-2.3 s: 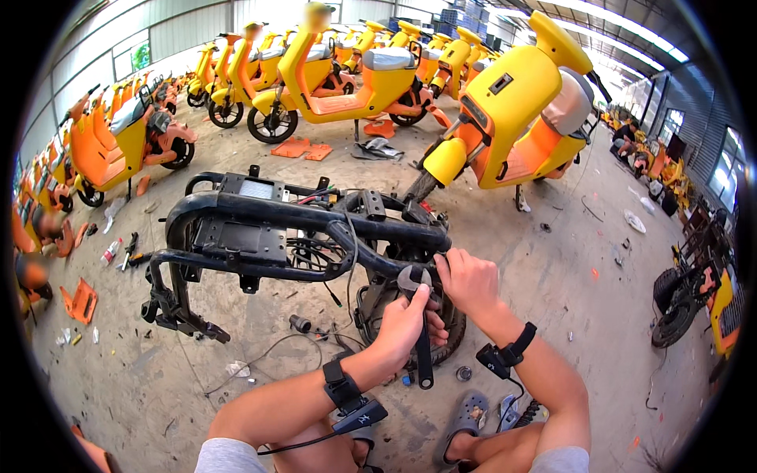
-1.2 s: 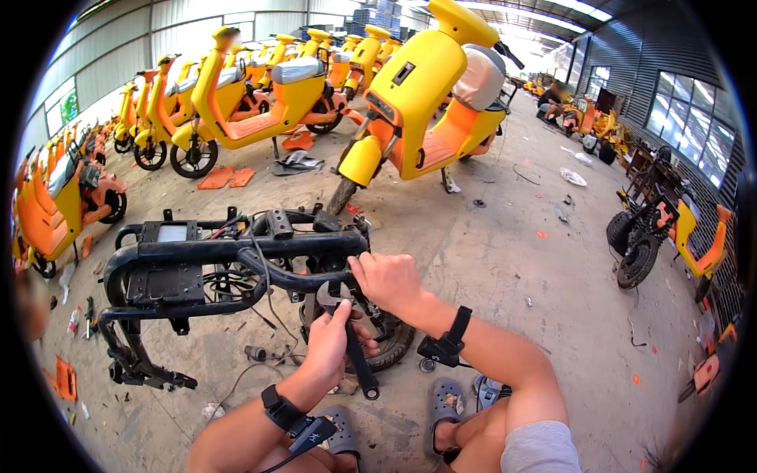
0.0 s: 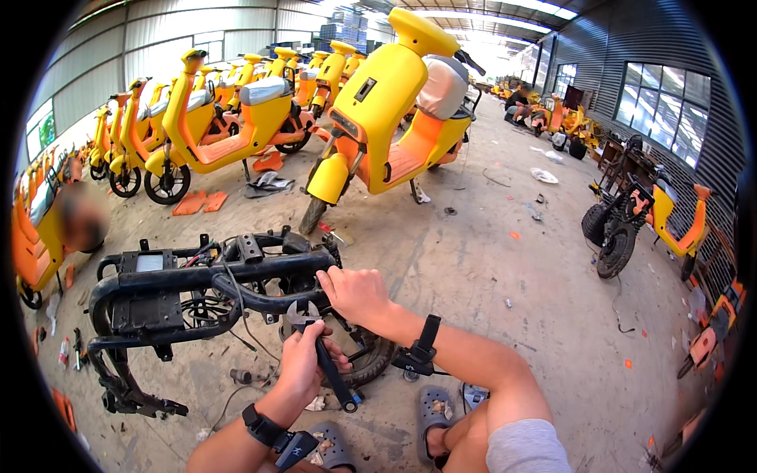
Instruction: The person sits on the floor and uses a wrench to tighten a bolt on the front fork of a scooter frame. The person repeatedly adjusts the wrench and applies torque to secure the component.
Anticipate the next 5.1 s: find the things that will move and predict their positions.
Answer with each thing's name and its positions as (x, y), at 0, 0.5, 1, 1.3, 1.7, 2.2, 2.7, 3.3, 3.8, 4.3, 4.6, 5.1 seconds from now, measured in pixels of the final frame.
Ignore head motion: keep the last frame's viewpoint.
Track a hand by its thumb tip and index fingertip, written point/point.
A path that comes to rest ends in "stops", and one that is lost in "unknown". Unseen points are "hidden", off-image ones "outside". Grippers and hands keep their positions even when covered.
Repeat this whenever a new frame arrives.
black-handled adjustable wrench: (324, 356) (330, 357) (332, 359) (332, 357) (331, 357) (329, 356) (328, 357) (332, 358) (335, 359) (334, 362) (337, 356) (361, 337)
left hand: (318, 322)/(328, 334) (325, 323)/(335, 332) (327, 325)/(337, 335) (326, 325)/(336, 334) (325, 324)/(335, 333) (324, 324)/(332, 334) (323, 324)/(332, 335) (333, 324)/(341, 335) (336, 326)/(341, 336) (332, 328)/(338, 339) (324, 319)/(342, 329) (344, 302)/(363, 311)
right hand: (318, 282)/(336, 276) (323, 290)/(339, 284) (326, 286)/(338, 283) (325, 284)/(338, 282) (325, 284)/(336, 283) (321, 286)/(338, 284) (322, 285)/(337, 281) (327, 286)/(340, 283) (326, 283)/(340, 287) (329, 285)/(339, 296) (348, 327)/(347, 344) (380, 358)/(372, 356)

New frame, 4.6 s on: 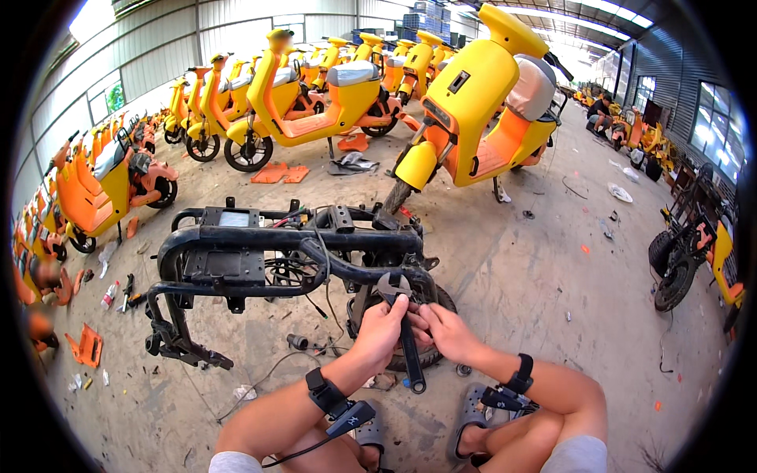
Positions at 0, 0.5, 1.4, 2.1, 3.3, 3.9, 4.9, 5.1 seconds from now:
black-handled adjustable wrench: (407, 333) (434, 318) (449, 313) (449, 310) (443, 305) stops
left hand: (402, 296)/(417, 308) (425, 282)/(440, 294) (431, 272)/(449, 293) (432, 271)/(447, 295) (427, 274)/(443, 289) stops
right hand: (423, 307)/(417, 324) (448, 341)/(440, 339) (468, 332)/(457, 327) (471, 330)/(460, 326) (466, 324)/(455, 320) stops

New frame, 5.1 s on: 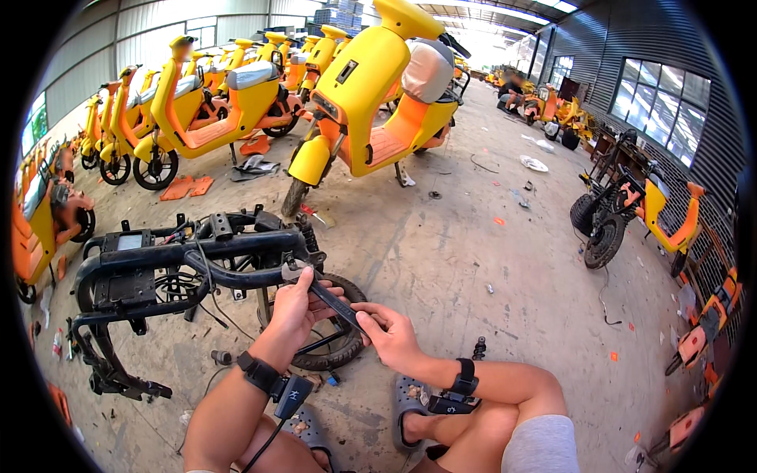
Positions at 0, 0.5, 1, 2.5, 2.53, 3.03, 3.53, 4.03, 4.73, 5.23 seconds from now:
black-handled adjustable wrench: (329, 298) (329, 296) (338, 297) (339, 293) (339, 293) (337, 293) (337, 292) (338, 292) (342, 290) (344, 290)
left hand: (307, 267)/(328, 284) (305, 266)/(329, 282) (315, 270)/(334, 282) (314, 262)/(337, 278) (313, 262)/(336, 278) (313, 263)/(335, 277) (312, 263)/(337, 279) stops
right hand: (360, 315)/(352, 308) (362, 313)/(353, 306) (367, 312)/(361, 307) (370, 310)/(364, 303) (370, 310)/(364, 303) (368, 310)/(362, 302) (370, 308)/(363, 300) (371, 306)/(363, 299) (374, 304)/(366, 299) (378, 303)/(370, 298)

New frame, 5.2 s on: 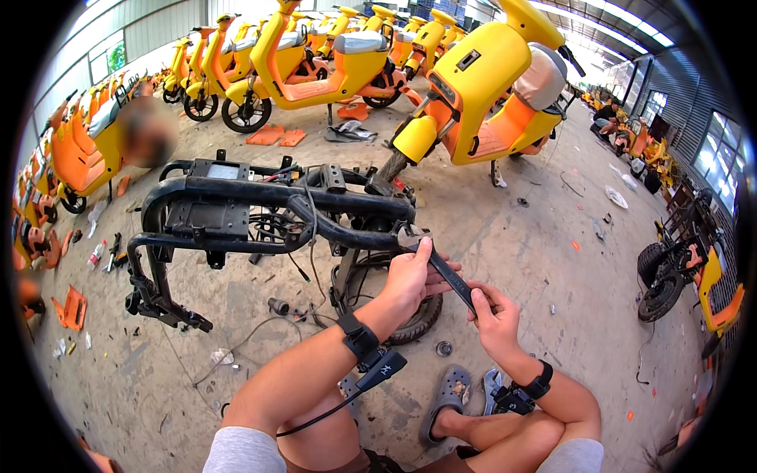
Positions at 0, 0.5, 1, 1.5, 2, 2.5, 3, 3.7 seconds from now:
right hand: (475, 293)/(467, 286) (474, 290)/(466, 285) (476, 289)/(466, 284) (479, 285)/(466, 289) (473, 287)/(464, 307) stops

